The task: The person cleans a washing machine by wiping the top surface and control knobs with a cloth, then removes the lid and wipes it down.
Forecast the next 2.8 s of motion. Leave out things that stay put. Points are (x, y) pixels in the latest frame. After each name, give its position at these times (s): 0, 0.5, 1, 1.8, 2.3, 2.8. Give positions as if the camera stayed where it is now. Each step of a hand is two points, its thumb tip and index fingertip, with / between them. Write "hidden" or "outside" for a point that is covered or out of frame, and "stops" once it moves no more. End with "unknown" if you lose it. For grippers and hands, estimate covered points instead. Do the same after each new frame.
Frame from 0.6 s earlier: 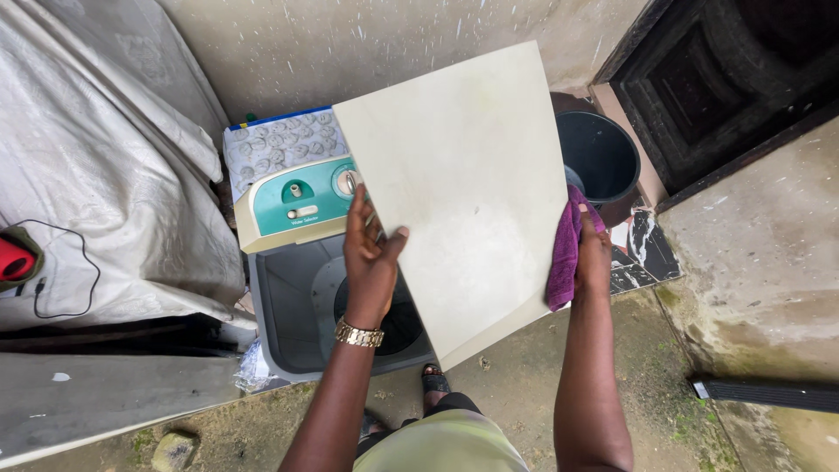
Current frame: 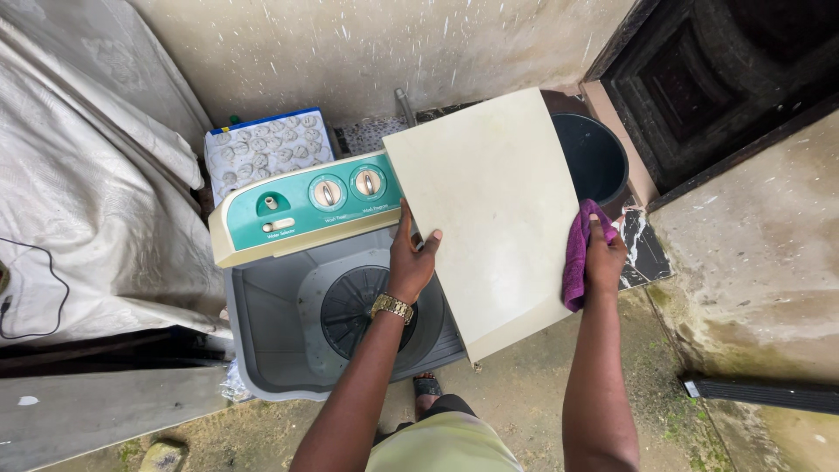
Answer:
purple cloth: (581, 252) (581, 246) (578, 246) (594, 236) (512, 243) (342, 317)
left hand: (441, 234)/(402, 199) (454, 218)/(419, 187) (450, 215)/(412, 185) (457, 227)/(413, 200) (435, 249)/(410, 224) (271, 311)/(271, 300)
right hand: (597, 222)/(591, 227) (596, 216)/(595, 224) (592, 215)/(588, 223) (611, 212)/(607, 219) (525, 243)/(524, 249) (346, 341)/(353, 320)

